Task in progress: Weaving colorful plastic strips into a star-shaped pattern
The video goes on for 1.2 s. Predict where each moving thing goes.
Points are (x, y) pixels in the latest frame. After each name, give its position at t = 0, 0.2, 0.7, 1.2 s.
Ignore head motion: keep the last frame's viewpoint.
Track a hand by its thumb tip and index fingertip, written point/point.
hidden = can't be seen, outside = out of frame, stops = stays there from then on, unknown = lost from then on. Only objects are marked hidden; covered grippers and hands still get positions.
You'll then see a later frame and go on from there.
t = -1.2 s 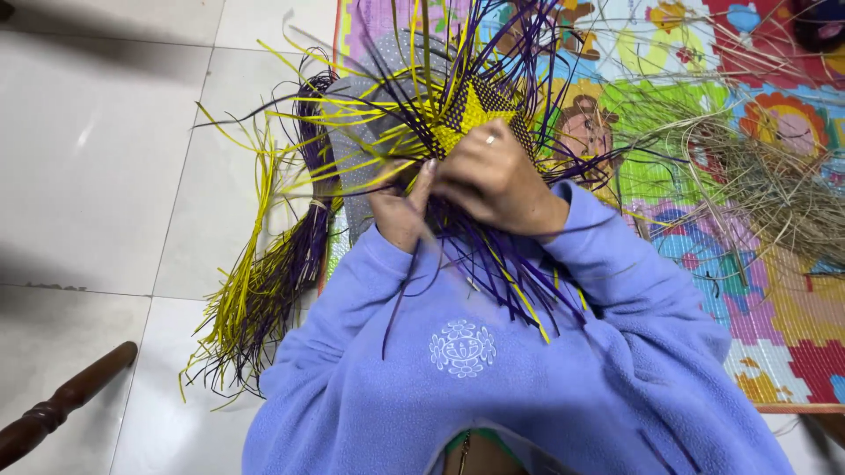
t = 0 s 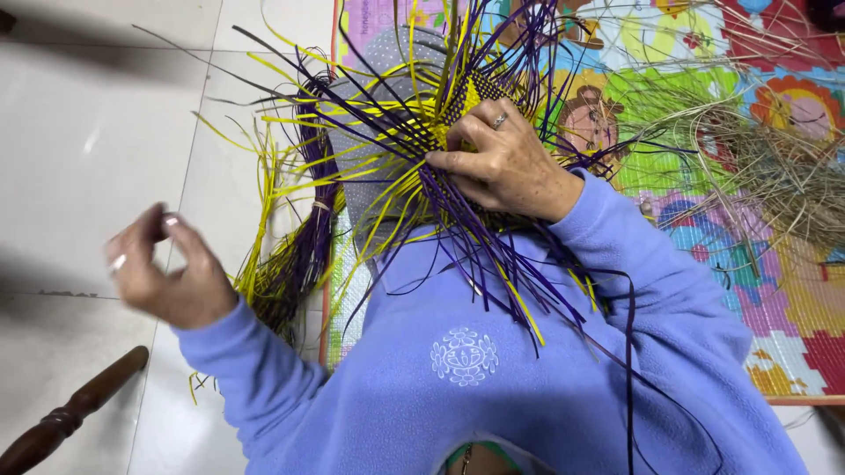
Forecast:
left hand: (177, 221)/(176, 211) (336, 196)/(332, 195) (403, 171)/(398, 173) (392, 175)/(400, 185)
right hand: (454, 169)/(431, 156) (440, 170)/(424, 162) stops

